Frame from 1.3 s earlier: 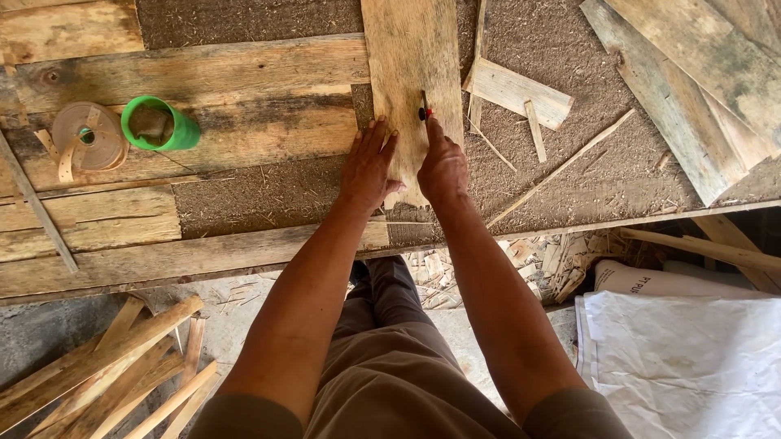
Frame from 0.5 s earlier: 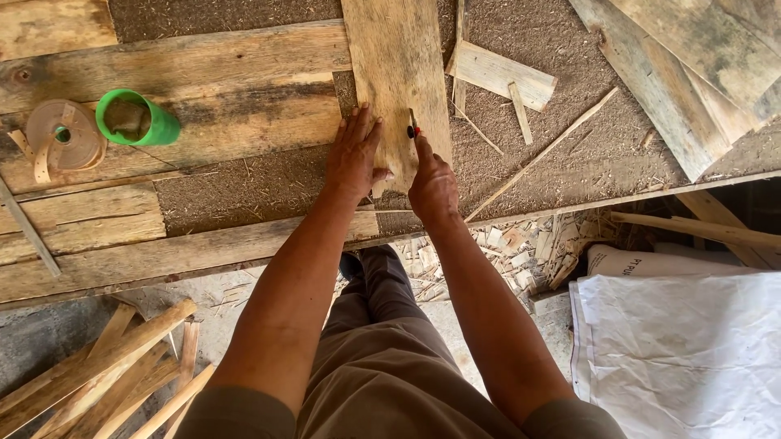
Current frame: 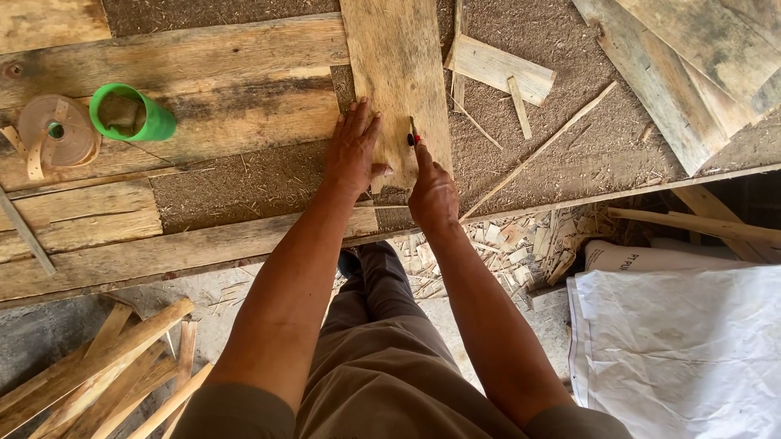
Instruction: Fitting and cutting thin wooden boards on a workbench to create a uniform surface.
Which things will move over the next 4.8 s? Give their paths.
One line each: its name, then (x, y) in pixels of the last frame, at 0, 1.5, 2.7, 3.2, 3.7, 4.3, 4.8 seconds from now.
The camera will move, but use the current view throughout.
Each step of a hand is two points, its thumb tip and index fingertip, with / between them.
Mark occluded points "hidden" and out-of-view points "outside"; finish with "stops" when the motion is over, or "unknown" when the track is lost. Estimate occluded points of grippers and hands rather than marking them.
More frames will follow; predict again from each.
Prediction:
red utility knife: (415, 139) (421, 132) (427, 158) (430, 182) (435, 212) (444, 134) (452, 128)
wide tan wooden board: (395, 67) (395, 67) (395, 67) (395, 67) (395, 67) (395, 67) outside
left hand: (388, 174)/(376, 110) (408, 165)/(407, 127) (407, 164)/(407, 126) (405, 165)/(407, 128) (406, 165)/(407, 128) (383, 153)/(407, 119) (379, 149)/(406, 114)
right hand: (431, 184)/(423, 142) (439, 182)/(433, 135) (442, 198)/(435, 161) (448, 223)/(437, 184) (447, 228)/(445, 205) (442, 153)/(445, 157) (445, 149)/(450, 157)

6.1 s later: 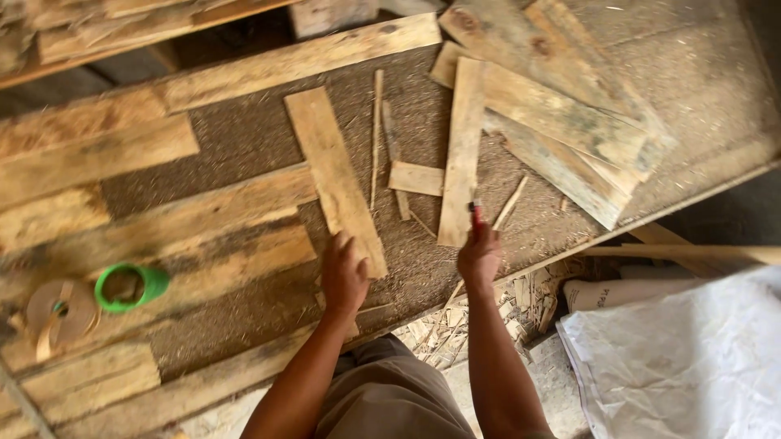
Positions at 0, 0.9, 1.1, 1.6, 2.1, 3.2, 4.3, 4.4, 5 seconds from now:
red utility knife: (476, 219) (478, 244) stops
wide tan wooden board: (336, 183) (370, 186) (349, 146) (253, 212) (216, 228) (221, 216) stops
narrow pale wooden board: (461, 151) (473, 157) (473, 157) (473, 157) (473, 157) (458, 150) (324, 209) (324, 210) (317, 203)
left hand: (368, 261)/(357, 238) (388, 246)/(390, 250) (393, 232)/(389, 241) (326, 226)/(319, 236) (286, 225)/(285, 227) (305, 225)/(298, 180) (309, 215)/(299, 175) (307, 215)/(303, 177) (305, 214)/(304, 180)
right hand: (476, 229)/(477, 228) (422, 267)/(431, 255) (439, 259)/(447, 236) (416, 233)/(418, 217) (454, 239)/(476, 219) (450, 234)/(476, 207) (331, 292)/(361, 243) (329, 292)/(359, 243) (330, 287)/(356, 237)

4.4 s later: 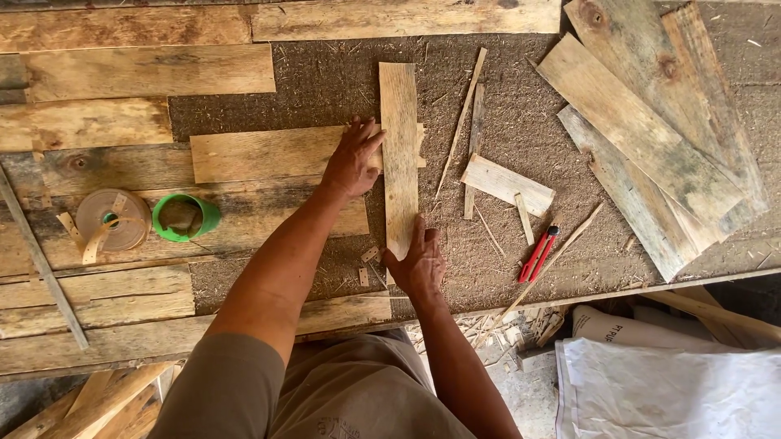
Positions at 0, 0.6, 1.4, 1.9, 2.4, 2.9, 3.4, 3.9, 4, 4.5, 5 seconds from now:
red utility knife: (538, 254) (538, 254) (538, 254) (538, 254) (538, 254) (538, 254) (545, 245) (552, 240) (557, 241) (469, 192) (430, 209)
long thin wood sliver: (543, 271) (543, 271) (543, 271) (543, 271) (543, 271) (543, 271) (557, 228) (563, 225) (562, 224) (540, 261) (540, 261)
left hand: (376, 169)/(385, 129) (374, 168)/(384, 132) (390, 175)/(382, 133) (391, 177)/(381, 133) (392, 177)/(381, 133) (369, 151)/(373, 147) (383, 155)/(394, 140) (385, 159)/(399, 137) (386, 159)/(399, 135) (389, 172)/(402, 138) (396, 185)/(401, 137)
right hand: (383, 254)/(424, 214) (385, 249)/(423, 207) (384, 249)/(420, 208) (387, 250)/(422, 207) (386, 250)/(422, 206) (508, 243)/(535, 239) (547, 254)/(557, 259) (550, 249)/(552, 256) (560, 254)/(559, 254) (461, 207)/(476, 190) (383, 237)/(418, 203)

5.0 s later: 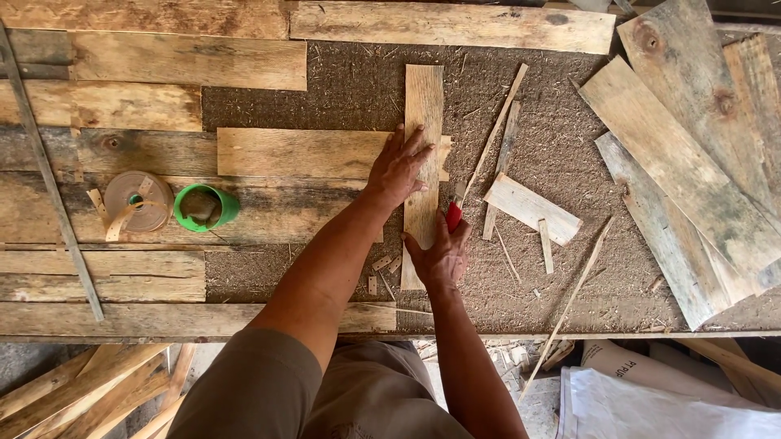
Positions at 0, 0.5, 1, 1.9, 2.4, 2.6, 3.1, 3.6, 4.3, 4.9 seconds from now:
red utility knife: (453, 217) (451, 213) (443, 155) (435, 177) (434, 193) (435, 202) (435, 146) (433, 151) (435, 184) (441, 198)
left hand: (421, 189)/(433, 141) (423, 193)/(434, 143) (409, 168)/(432, 139) (419, 159)/(426, 135) (414, 166)/(425, 137) (410, 170)/(427, 140) (404, 167)/(425, 139) (407, 155)/(429, 131) (412, 167)/(428, 131) (412, 163)/(432, 134)
right hand: (402, 240)/(442, 209) (430, 226)/(454, 198) (455, 176)/(453, 149) (447, 205)/(442, 177) (447, 229)/(441, 194) (447, 236)/(442, 203) (451, 169)/(446, 149) (451, 175)/(446, 152) (451, 209)/(444, 180) (456, 214)/(449, 195)

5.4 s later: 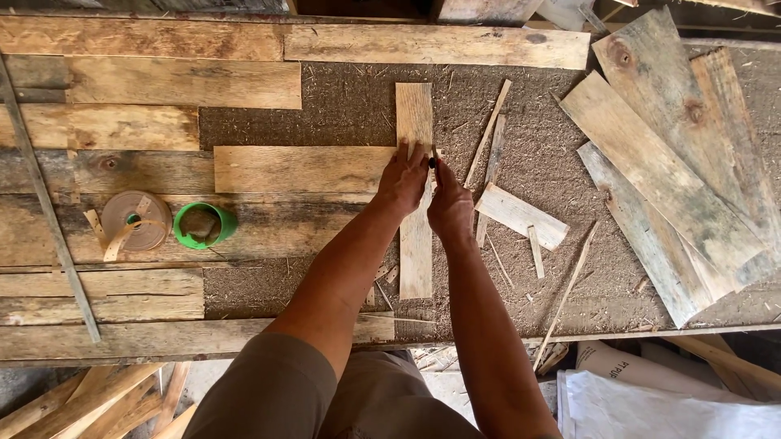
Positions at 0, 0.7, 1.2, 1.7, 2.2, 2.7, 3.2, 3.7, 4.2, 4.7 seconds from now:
red utility knife: (433, 165) (433, 189) (433, 212) (438, 167) (433, 174) (432, 202) (441, 189) (434, 163) (443, 173) (434, 167)
right hand: (446, 185)/(441, 161) (446, 208)/(439, 187) (446, 232)/(439, 213) (451, 187)/(442, 163) (447, 193)/(440, 170) (444, 222)/(437, 201) (451, 208)/(442, 188) (447, 183)/(438, 158) (454, 194)/(444, 172) (445, 186)/(438, 163)

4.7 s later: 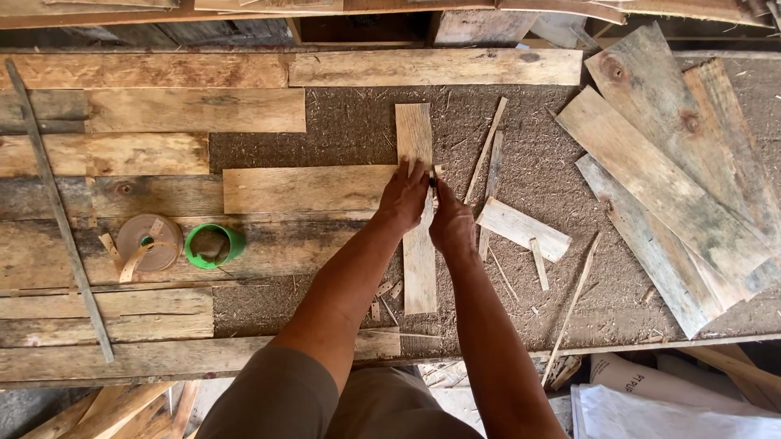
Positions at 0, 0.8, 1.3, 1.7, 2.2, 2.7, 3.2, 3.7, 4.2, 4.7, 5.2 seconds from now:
red utility knife: (434, 184) (451, 253) (502, 268) (540, 282) (532, 300) stops
wide tan wooden board: (331, 188) (331, 188) (335, 191) (342, 194) (372, 227) (368, 251) (377, 265) (374, 289) (343, 248) (352, 223) (352, 229)
narrow pale wooden board: (417, 209) (415, 211) (483, 214) (519, 220) (520, 231) stops
left hand: (406, 206)/(426, 166) (419, 212)/(426, 169) (399, 215)/(390, 157) (398, 221)/(399, 167) (420, 258)/(422, 201) (421, 287)/(429, 230) (425, 305)/(438, 248) (418, 336)/(441, 288) (386, 275)/(413, 252) (389, 256)/(416, 230) (320, 237)/(314, 236)
right hand: (447, 202)/(439, 180) (432, 271)/(441, 246) (448, 276)/(495, 261) (488, 270)/(523, 260) (473, 243)/(467, 248) (492, 248)/(475, 237) (495, 251)/(482, 251) (456, 248)/(445, 252) (446, 193)/(439, 170) (453, 199)/(452, 191) (491, 362)/(493, 367)

